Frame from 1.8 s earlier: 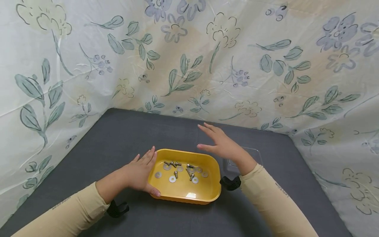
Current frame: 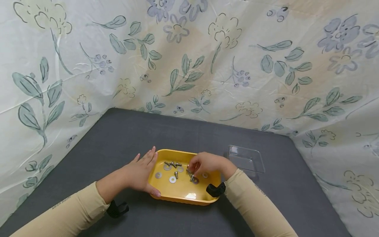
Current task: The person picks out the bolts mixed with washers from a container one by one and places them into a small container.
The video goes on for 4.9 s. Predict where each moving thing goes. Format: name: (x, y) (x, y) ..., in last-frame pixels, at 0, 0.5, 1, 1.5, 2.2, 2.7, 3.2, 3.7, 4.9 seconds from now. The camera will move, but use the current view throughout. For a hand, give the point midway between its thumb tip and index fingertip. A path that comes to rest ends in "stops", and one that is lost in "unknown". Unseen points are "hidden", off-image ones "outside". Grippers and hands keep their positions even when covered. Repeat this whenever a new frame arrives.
small silver bolt: (192, 178) (191, 179) hidden hidden (188, 179) (188, 178) (188, 177) (189, 175) (191, 170)

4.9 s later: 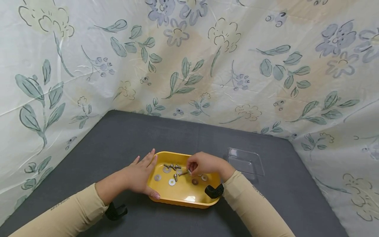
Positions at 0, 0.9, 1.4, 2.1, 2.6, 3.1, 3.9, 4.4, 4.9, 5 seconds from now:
small silver bolt: (190, 172) (211, 153) (228, 152) (242, 152) (244, 154) (245, 155) (235, 168) (235, 168) hidden hidden
right hand: (190, 174) (212, 155) (229, 154) (244, 153) (245, 155) (246, 156) (245, 155) (244, 153) (230, 148) (227, 147)

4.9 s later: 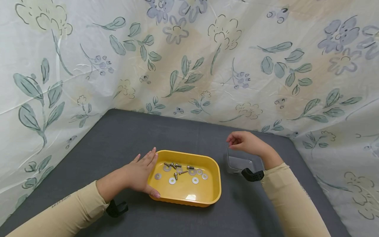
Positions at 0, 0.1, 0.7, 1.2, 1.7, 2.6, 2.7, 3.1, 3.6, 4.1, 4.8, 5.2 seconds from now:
right hand: (230, 146) (227, 146) (207, 151) (196, 160) (194, 166) (192, 173) (193, 172) (193, 173) (192, 174) (190, 174) (187, 177) (187, 177)

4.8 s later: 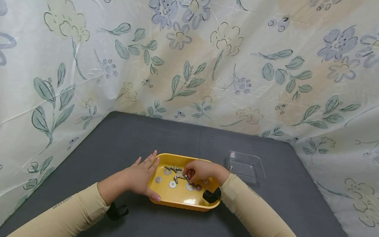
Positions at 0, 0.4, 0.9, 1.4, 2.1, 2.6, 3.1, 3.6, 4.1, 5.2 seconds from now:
silver hex bolt: (187, 178) (188, 177) (188, 179) (185, 177) (201, 160) (216, 153) (231, 158) (241, 158) (251, 159) (245, 170)
right hand: (187, 181) (188, 181) (188, 181) (186, 180) (202, 164) (217, 158) (233, 160) (243, 160) (252, 161) (252, 162)

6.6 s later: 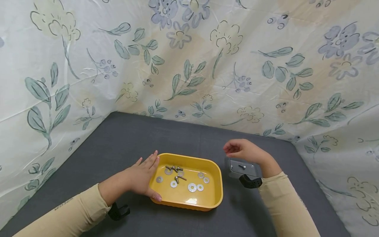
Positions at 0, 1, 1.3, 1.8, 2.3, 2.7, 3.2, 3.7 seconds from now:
right hand: (226, 155) (194, 162) (190, 165) (185, 171) (183, 177) stops

